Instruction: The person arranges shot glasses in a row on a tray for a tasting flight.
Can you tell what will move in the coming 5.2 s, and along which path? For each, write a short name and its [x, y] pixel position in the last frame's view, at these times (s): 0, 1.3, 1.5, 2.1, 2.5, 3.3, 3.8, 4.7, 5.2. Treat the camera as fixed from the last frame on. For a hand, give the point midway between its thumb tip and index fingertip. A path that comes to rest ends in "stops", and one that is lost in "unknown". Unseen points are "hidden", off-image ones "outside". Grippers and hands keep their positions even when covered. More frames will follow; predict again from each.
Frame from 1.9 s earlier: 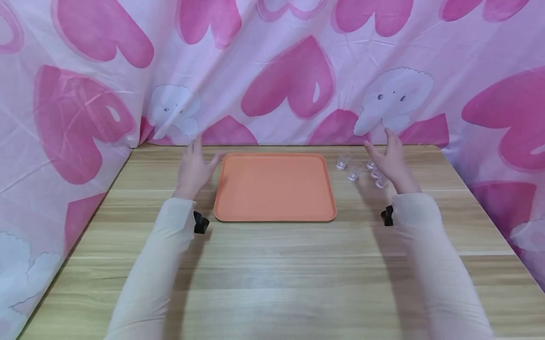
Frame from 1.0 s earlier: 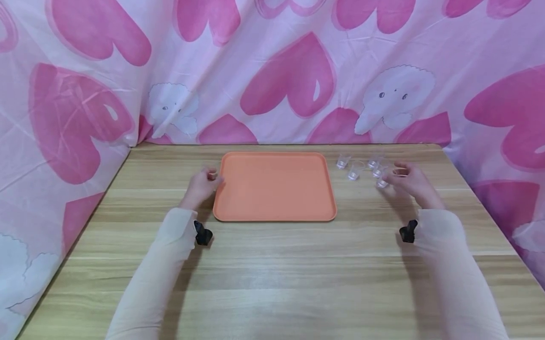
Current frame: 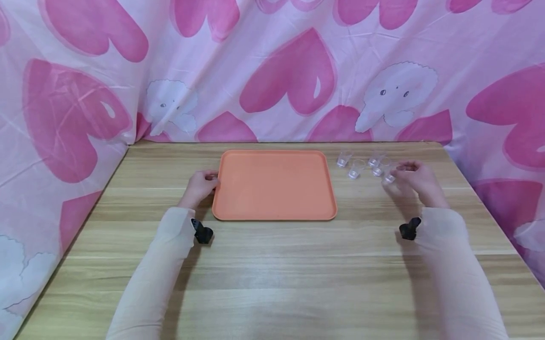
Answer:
clear shot glass: [391, 175] [315, 150] [296, 153] [258, 171] [246, 178] [236, 181] stops
right hand: [396, 168] [315, 140] [296, 144] [256, 161] [243, 170] [232, 174] [274, 154] [390, 145] [391, 161]

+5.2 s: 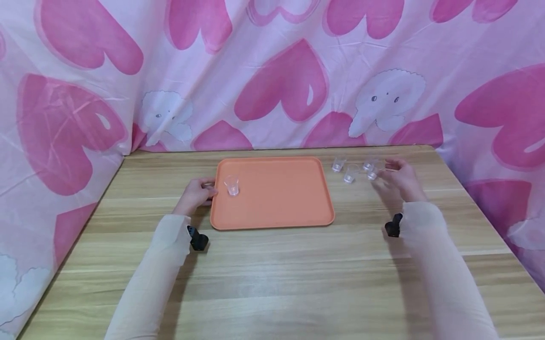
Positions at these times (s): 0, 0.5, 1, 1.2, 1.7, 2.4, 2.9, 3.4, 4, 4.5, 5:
clear shot glass: [373, 173] [373, 172] [374, 173] [375, 173] [375, 156] [323, 145] [282, 160] [257, 180] [249, 185] stops
right hand: [384, 165] [381, 164] [378, 166] [380, 165] [385, 145] [327, 136] [283, 153] [255, 172] [246, 179] stops

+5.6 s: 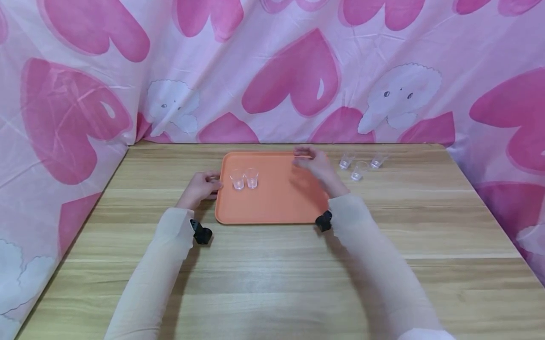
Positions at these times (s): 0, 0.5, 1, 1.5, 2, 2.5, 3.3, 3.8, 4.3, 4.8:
clear shot glass: [376, 161] [376, 161] [376, 161] [376, 161] [376, 161] [376, 161] [384, 162] [384, 142] [344, 134] [300, 151]
right hand: [296, 154] [347, 141] [388, 139] [394, 147] [389, 153] [385, 153] [391, 153] [393, 131] [350, 126] [303, 143]

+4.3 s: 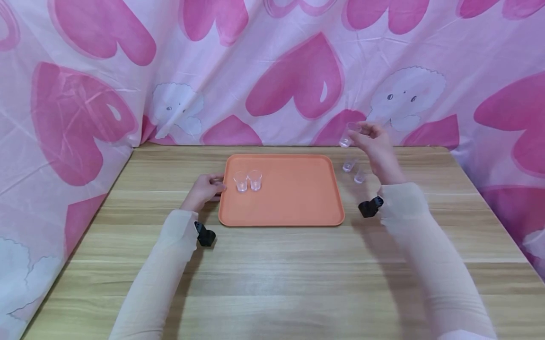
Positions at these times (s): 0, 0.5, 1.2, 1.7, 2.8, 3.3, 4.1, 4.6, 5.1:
clear shot glass: [347, 137] [303, 154] [276, 176] [272, 180] stops
right hand: [353, 128] [306, 146] [276, 169] [272, 175] [268, 176] [302, 159] [370, 156] [367, 168] [366, 170]

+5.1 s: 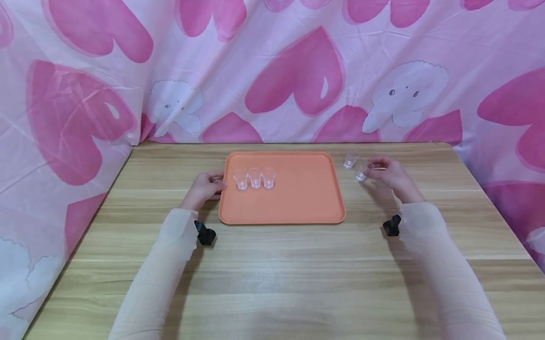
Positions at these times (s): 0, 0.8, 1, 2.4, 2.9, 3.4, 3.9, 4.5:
clear shot glass: [362, 172] [345, 164] [333, 163] [285, 178] [281, 180] stops
right hand: [367, 166] [350, 154] [336, 154] [284, 173] [281, 176] [281, 176] [310, 156] [359, 142]

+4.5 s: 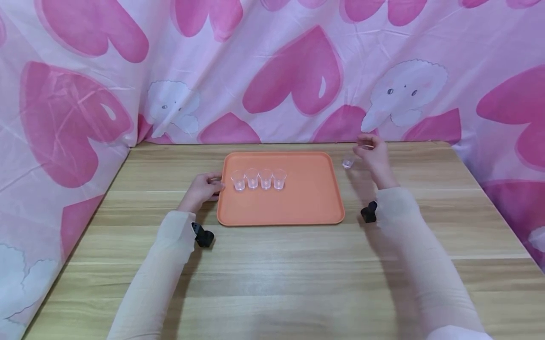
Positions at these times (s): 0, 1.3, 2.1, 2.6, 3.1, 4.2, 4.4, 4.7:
clear shot glass: [348, 161] [348, 162] [350, 160] [345, 153] [326, 156] [297, 173] [296, 177] [293, 179]
right hand: [357, 142] [354, 153] [356, 152] [350, 145] [329, 147] [298, 166] [297, 170] [295, 174]

